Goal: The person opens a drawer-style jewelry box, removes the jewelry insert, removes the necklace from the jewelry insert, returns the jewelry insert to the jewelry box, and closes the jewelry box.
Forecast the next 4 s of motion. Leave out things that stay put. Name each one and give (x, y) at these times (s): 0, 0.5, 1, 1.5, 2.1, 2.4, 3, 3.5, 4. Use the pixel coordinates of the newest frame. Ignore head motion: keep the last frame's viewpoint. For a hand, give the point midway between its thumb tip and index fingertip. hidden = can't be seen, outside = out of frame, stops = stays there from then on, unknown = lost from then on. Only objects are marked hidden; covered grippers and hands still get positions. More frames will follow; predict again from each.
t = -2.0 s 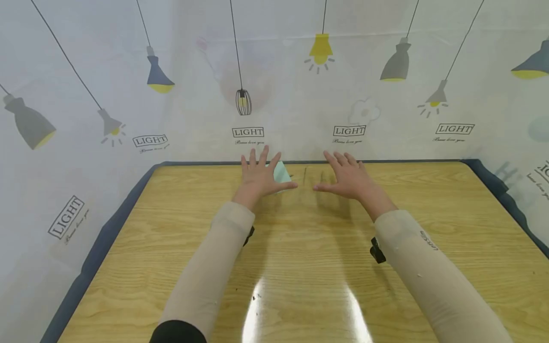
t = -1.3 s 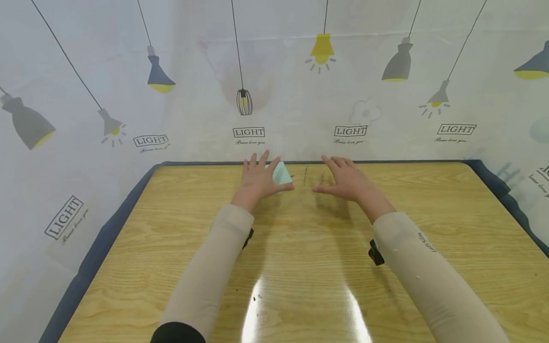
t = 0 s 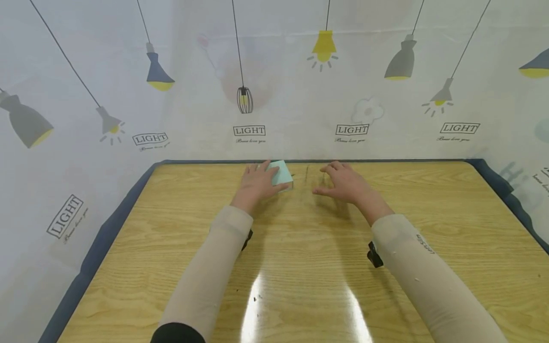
light blue jewelry box sleeve: (280, 173) (280, 173) (281, 174) (282, 179) (281, 183) (280, 184) (279, 185) (279, 188) (280, 190)
right hand: (316, 180) (316, 181) (315, 183) (313, 185) (304, 188) (299, 189) (293, 191) (288, 190) unknown

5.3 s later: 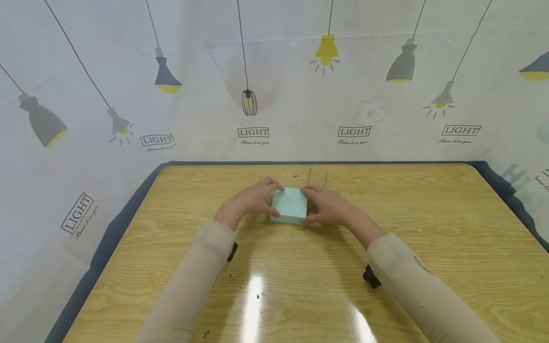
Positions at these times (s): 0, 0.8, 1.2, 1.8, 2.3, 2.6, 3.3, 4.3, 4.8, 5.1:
right hand: (300, 203) (304, 205) (304, 205) (304, 205) (307, 204) (310, 203) (314, 206) (311, 210) stops

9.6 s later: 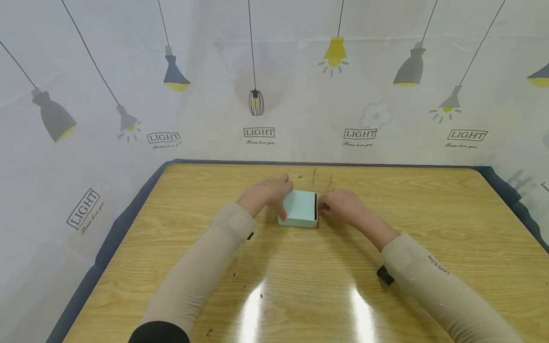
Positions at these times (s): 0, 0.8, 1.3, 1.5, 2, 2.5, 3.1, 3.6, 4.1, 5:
right hand: (320, 209) (322, 209) (324, 208) (324, 208) (325, 208) (326, 208) (326, 208) (327, 208) (330, 209) (333, 208)

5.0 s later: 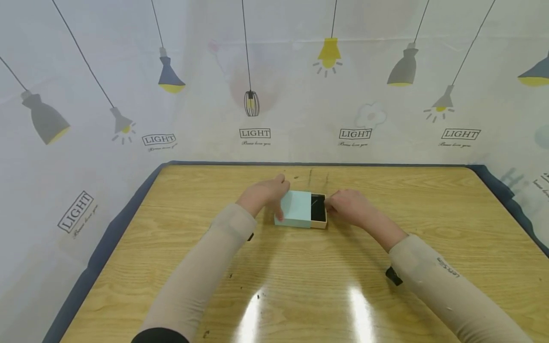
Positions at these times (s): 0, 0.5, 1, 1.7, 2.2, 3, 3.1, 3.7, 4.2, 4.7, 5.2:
right hand: (329, 208) (330, 209) (331, 209) (332, 209) (333, 210) (336, 210) (336, 210) (341, 211) stops

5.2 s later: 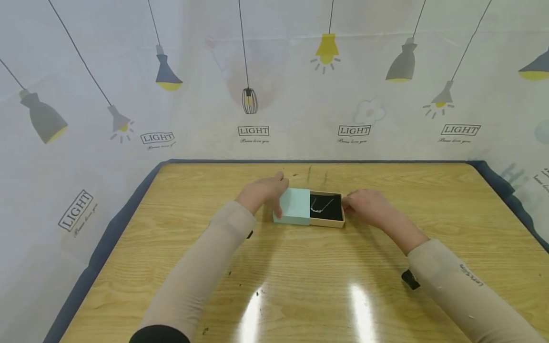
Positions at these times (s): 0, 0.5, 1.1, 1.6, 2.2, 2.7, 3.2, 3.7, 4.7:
right hand: (344, 208) (346, 208) (345, 208) (346, 209) (346, 206) (345, 205) (344, 204) (340, 202) (325, 202)

